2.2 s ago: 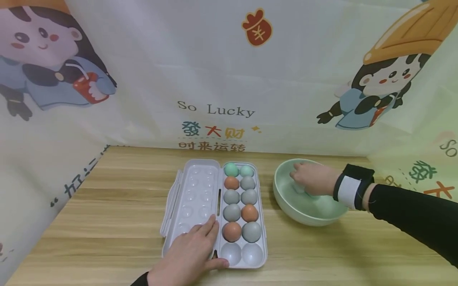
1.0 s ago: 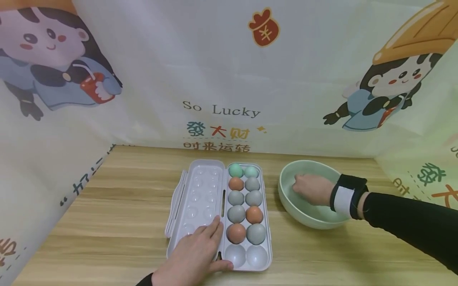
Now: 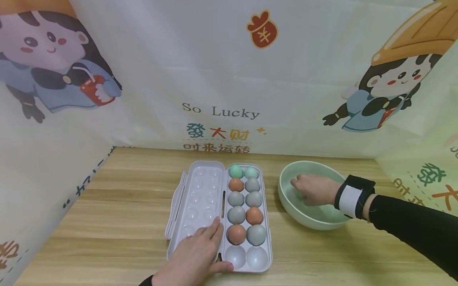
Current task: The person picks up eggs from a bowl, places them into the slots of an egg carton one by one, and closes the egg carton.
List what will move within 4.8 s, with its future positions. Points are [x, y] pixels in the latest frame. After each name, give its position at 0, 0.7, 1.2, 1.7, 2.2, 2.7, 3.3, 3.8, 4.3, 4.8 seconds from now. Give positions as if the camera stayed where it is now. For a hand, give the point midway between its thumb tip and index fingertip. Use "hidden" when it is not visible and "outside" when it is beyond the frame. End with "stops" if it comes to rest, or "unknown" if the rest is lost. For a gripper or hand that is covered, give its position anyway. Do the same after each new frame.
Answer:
gray egg: hidden [296, 185] [299, 173] [307, 169] [300, 181] [262, 220] [241, 245] [237, 252] stops
right hand: [289, 190] [288, 183] [287, 171] [293, 168] [287, 178] [251, 216] [231, 240] [230, 243] stops

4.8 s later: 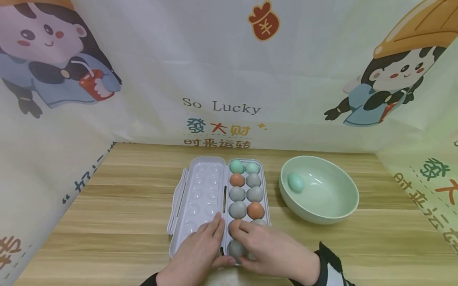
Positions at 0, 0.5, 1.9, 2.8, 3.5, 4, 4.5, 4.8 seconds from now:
mint green egg: [296, 182] [296, 182] [296, 182] [296, 182] hidden hidden [284, 181] [288, 181]
right hand: [230, 240] [231, 246] [270, 211] [295, 183] [291, 184] [290, 182] [290, 186] [292, 186]

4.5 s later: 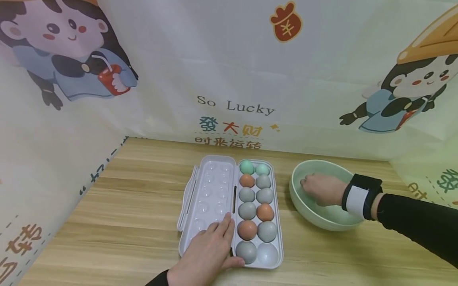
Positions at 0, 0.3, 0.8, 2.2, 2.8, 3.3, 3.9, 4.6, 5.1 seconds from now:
mint green egg: [304, 186] [308, 186] hidden [316, 179] [303, 183] [291, 215] [273, 240] [272, 248] [272, 251]
right hand: [300, 189] [302, 189] [306, 187] [300, 177] [287, 182] [274, 210] [261, 237] [262, 243] [264, 245]

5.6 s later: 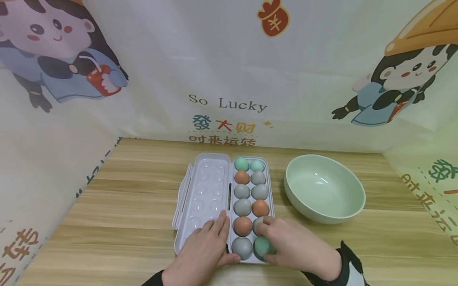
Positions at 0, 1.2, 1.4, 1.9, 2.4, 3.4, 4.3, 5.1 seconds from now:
white plastic egg carton: [230, 207] [230, 207] [230, 209] [228, 208] [227, 206] [240, 205] stops
left hand: [229, 230] [228, 232] [223, 230] [178, 192] [179, 190] [214, 197] [234, 204] [240, 215]
right hand: [257, 241] [259, 208] [260, 205] [254, 208] [251, 205] [259, 192] [258, 189] [250, 200]

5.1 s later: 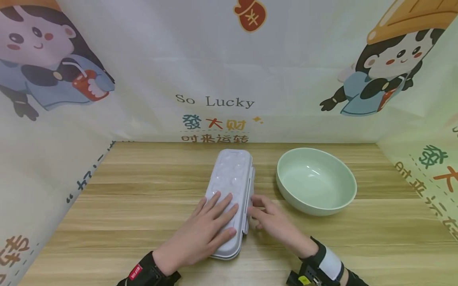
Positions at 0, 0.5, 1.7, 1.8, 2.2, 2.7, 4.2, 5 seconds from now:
right hand: [242, 197] [240, 198] [238, 201] [238, 202] [239, 203] [235, 215] [233, 213] [232, 212]

